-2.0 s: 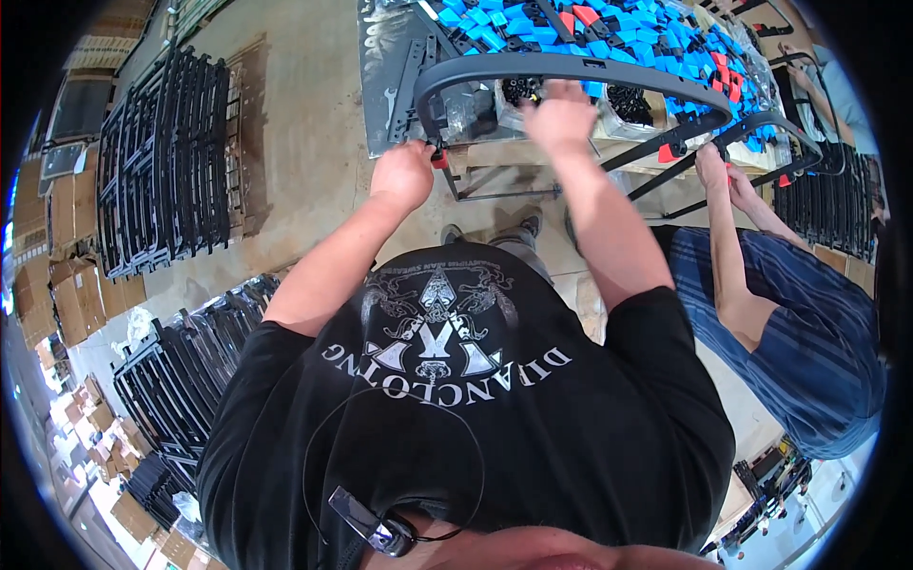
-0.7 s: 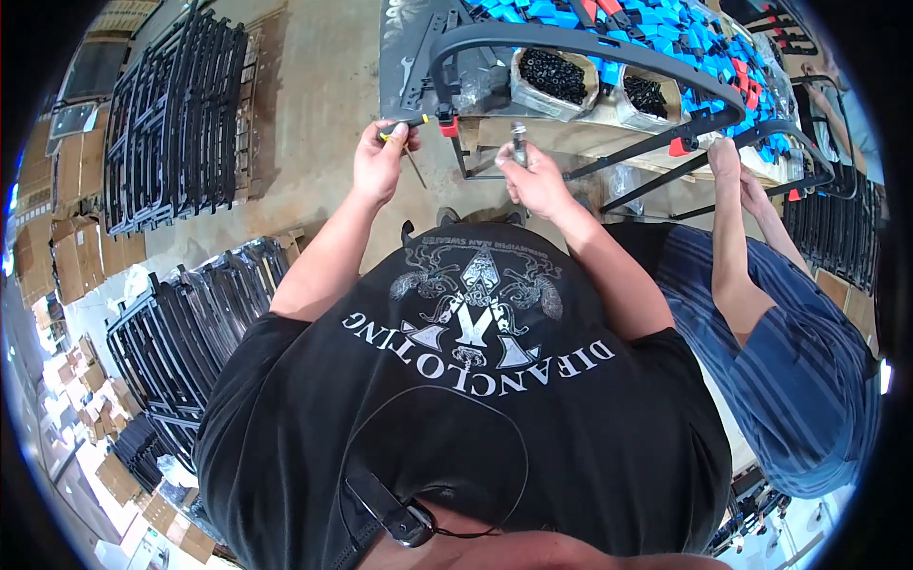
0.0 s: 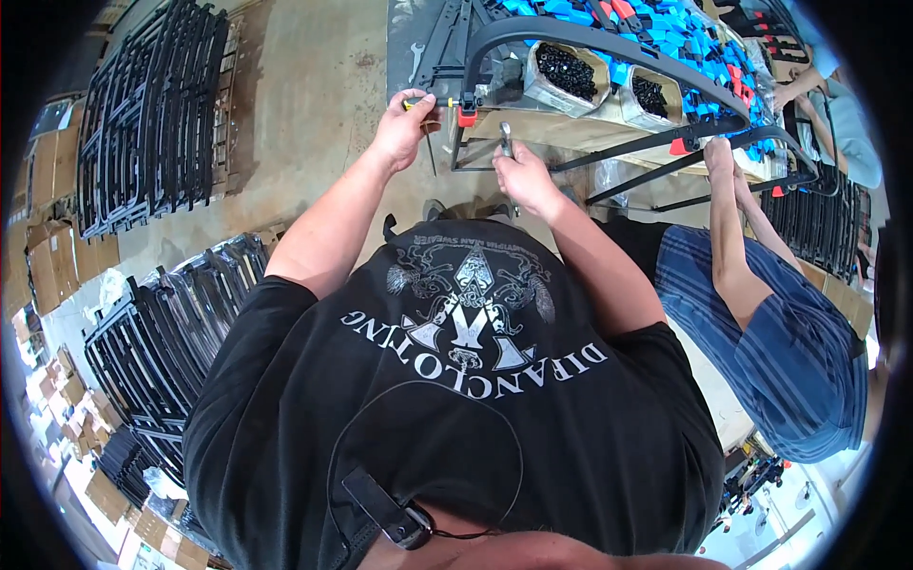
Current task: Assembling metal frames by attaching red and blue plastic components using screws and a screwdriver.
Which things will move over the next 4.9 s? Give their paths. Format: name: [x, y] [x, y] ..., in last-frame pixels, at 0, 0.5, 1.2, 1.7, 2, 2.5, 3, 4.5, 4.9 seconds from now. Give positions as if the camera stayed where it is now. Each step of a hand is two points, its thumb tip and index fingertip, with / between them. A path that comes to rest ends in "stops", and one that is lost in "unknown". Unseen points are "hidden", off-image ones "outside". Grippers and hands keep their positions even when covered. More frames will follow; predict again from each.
silver ratchet wrench: [508, 151] [477, 115] [486, 130] [472, 166] [467, 162] [473, 126] [471, 161] [472, 151] [474, 145]
left hand: [430, 95]/[422, 93] [437, 99]/[431, 100] [440, 95]/[428, 100] [441, 98]/[429, 102] [438, 101]/[427, 105] [438, 98]/[427, 103] [442, 98]/[429, 103] [440, 98]/[418, 93] [448, 144]/[440, 145]
right hand: [494, 155]/[494, 156] [471, 134]/[487, 120] [464, 118]/[456, 132] [468, 141]/[471, 143] [463, 135]/[466, 141] [458, 144]/[463, 150] [465, 138]/[470, 138] [458, 158]/[468, 143] [458, 165]/[476, 145]

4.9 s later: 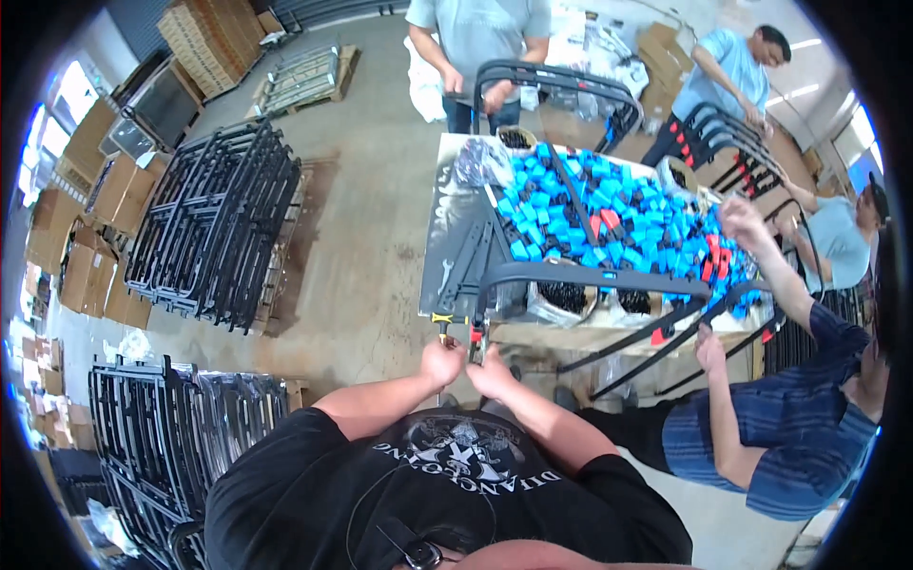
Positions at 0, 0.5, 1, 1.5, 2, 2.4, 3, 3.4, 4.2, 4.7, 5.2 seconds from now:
yellow and black T-handle screwdriver: [442, 325] [445, 321] [419, 313] [555, 373] [623, 370] [675, 349] [663, 328] [674, 328] stops
silver ratchet wrench: [484, 351] [483, 349] [551, 395] [535, 368] [557, 353] [626, 351] [656, 360] [650, 366] [649, 371] [659, 370] [643, 363]
left hand: [462, 348]/[456, 348] [465, 336]/[457, 339] [428, 308]/[426, 316] [543, 402]/[545, 391] [575, 347]/[567, 343] [641, 346]/[634, 325] [667, 341]/[665, 340] [661, 352]/[657, 345] [657, 350]/[652, 347] [660, 351]/[657, 354] [653, 357]/[644, 353]
right hand: [468, 366]/[485, 350] [465, 361]/[474, 357] [540, 395]/[539, 391] [554, 368]/[539, 357] [614, 369]/[617, 362] [681, 344]/[674, 348] [675, 320]/[663, 326] [673, 319]/[665, 336] stops

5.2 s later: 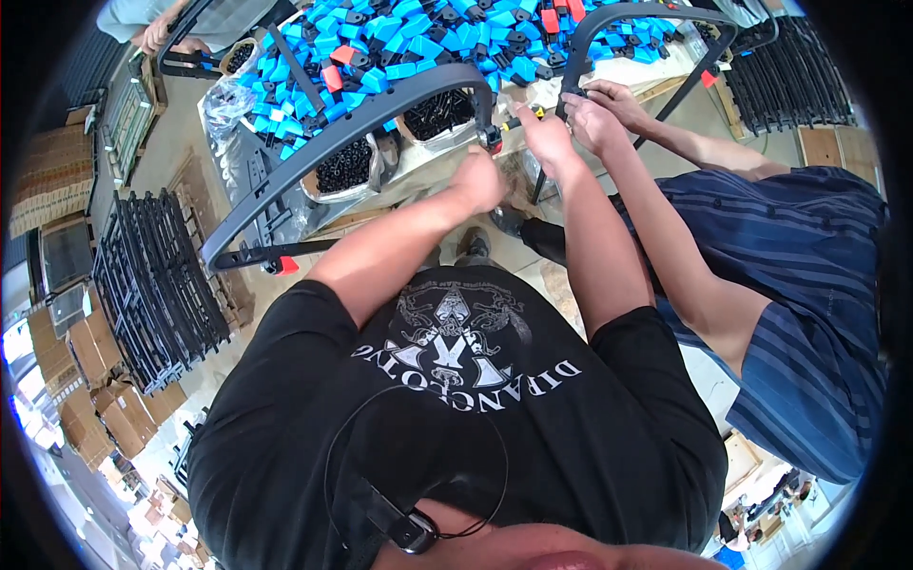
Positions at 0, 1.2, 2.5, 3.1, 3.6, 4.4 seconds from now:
silver ratchet wrench: [499, 185] [503, 141] [511, 189] [510, 181] [513, 194] [365, 174]
left hand: [509, 174]/[497, 171] [517, 154]/[519, 160] [520, 171]/[491, 161] [516, 164]/[500, 163] [519, 168]/[491, 158] [379, 189]/[362, 175]
right hand: [520, 108]/[526, 132] [523, 109]/[533, 132] [524, 156]/[532, 164] [543, 169]/[561, 165] [537, 176]/[543, 173] [548, 150]/[545, 148]

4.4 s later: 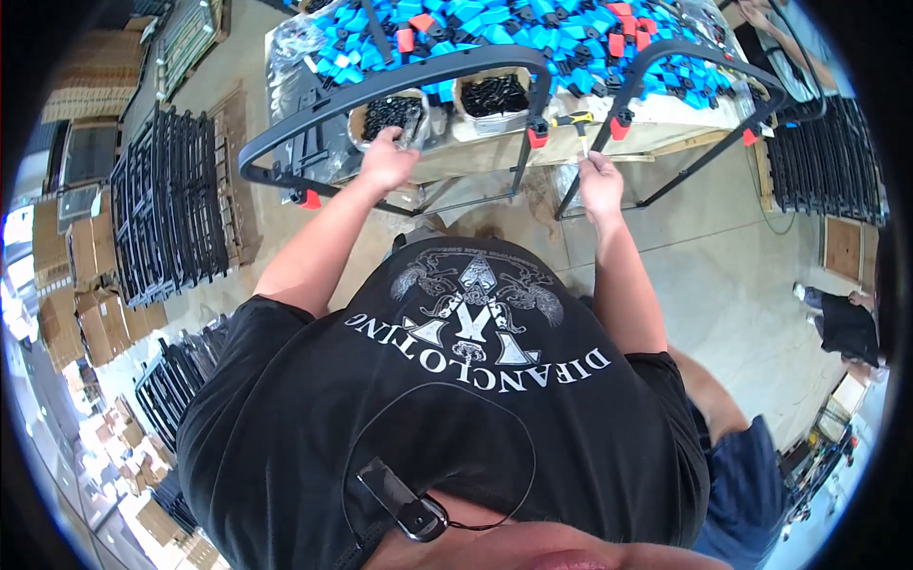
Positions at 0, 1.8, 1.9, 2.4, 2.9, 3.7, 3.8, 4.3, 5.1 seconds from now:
yellow and black T-handle screwdriver: [579, 125] [402, 130] stops
silver ratchet wrench: [408, 135] [369, 148] stops
black U-shaped metal frame with red clips: [382, 85] [392, 112] [396, 113] [396, 116] [351, 100] stops
small red plastic button: hidden hidden hidden hidden hidden hidden hidden [323, 42] [317, 94]
left hand: [418, 153]/[404, 137] [326, 202]/[319, 206] [328, 208]/[311, 200] [328, 203]/[319, 186] [303, 199]/[294, 180] [305, 51]/[311, 47] [315, 51]/[318, 43] [324, 50]/[323, 44] [314, 112]/[308, 92]
right hand: [584, 158]/[581, 156] [532, 149]/[561, 143] [529, 156]/[561, 138] [526, 142]/[544, 130] [511, 43]/[531, 27] [376, 47]/[387, 40] [372, 47]/[383, 40] [369, 51]/[380, 42] [384, 33]/[393, 22]

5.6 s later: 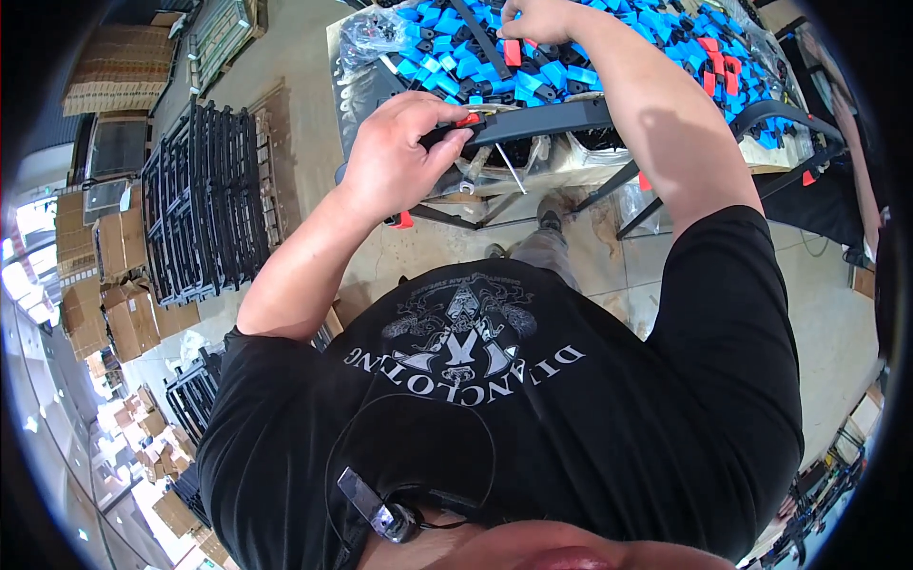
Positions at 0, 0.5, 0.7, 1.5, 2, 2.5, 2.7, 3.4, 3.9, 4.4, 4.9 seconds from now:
black U-shaped metal frame with red clips: [792, 113] [792, 113] [792, 113] [792, 113] [792, 113] [792, 113] [816, 130] [840, 200] [810, 205] [739, 262] [629, 334]
left hand: [467, 136]/[460, 118] [461, 135]/[460, 121] [465, 145]/[455, 110] [576, 143]/[540, 122] [589, 140]/[546, 121] [567, 109]/[561, 75] [564, 118]/[561, 83] [801, 143]/[782, 135] [781, 202]/[748, 191] [623, 281]/[607, 280] [445, 323]/[434, 318]
right hand: [504, 36]/[513, 34] [505, 36]/[513, 41] [502, 36]/[511, 40] [496, 32]/[509, 37] outside [762, 83]/[795, 107] [760, 85]/[798, 119] [788, 150]/[785, 148] [826, 235]/[818, 220] [814, 209]/[795, 203] [799, 307]/[738, 287]

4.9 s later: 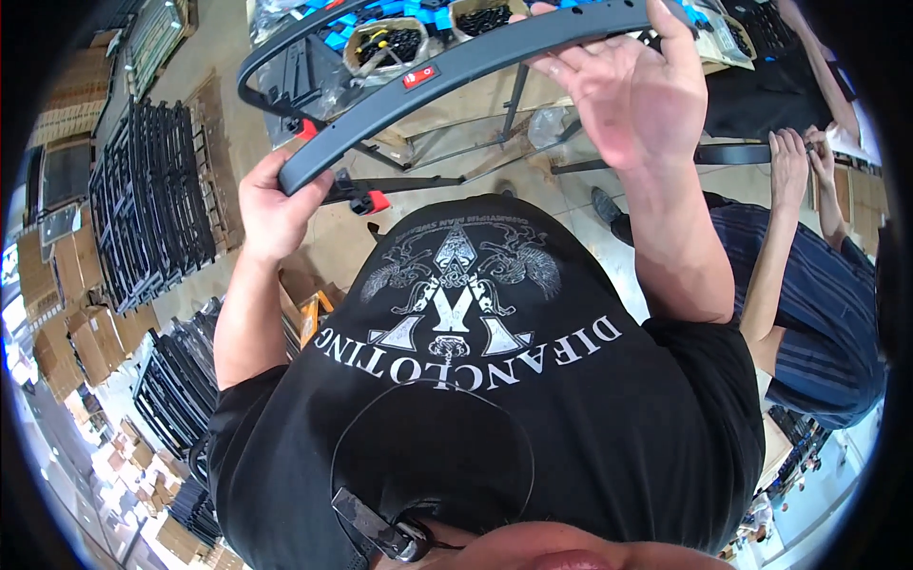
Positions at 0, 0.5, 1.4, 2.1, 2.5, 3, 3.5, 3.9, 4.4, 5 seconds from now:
yellow and black T-handle screwdriver: [382, 47] [382, 47] hidden hidden hidden [381, 119] [363, 137] [290, 194] [296, 166] [303, 159]
silver ratchet wrench: [369, 66] [369, 66] hidden hidden hidden [396, 166] [448, 167] [473, 162] [414, 199] [398, 214]
black U-shaped metal frame with red clips: [464, 61] [392, 87] [401, 41] [398, 29] stops
left hand: [327, 175]/[316, 172] [281, 171]/[276, 162] [284, 110]/[276, 106] [289, 174]/[258, 162] [294, 236]/[282, 232] [371, 141]/[373, 114] [353, 157]/[356, 134] [278, 187]/[280, 187] [286, 162]/[286, 164] [292, 157]/[291, 159]
right hand: [666, 10]/[574, 2] [532, 25]/[461, 37] outside [368, 56]/[385, 35] [407, 62]/[411, 53] [407, 181]/[408, 171] [452, 173]/[449, 155] [471, 170]/[472, 171] [423, 205]/[429, 204] [409, 219]/[417, 219]

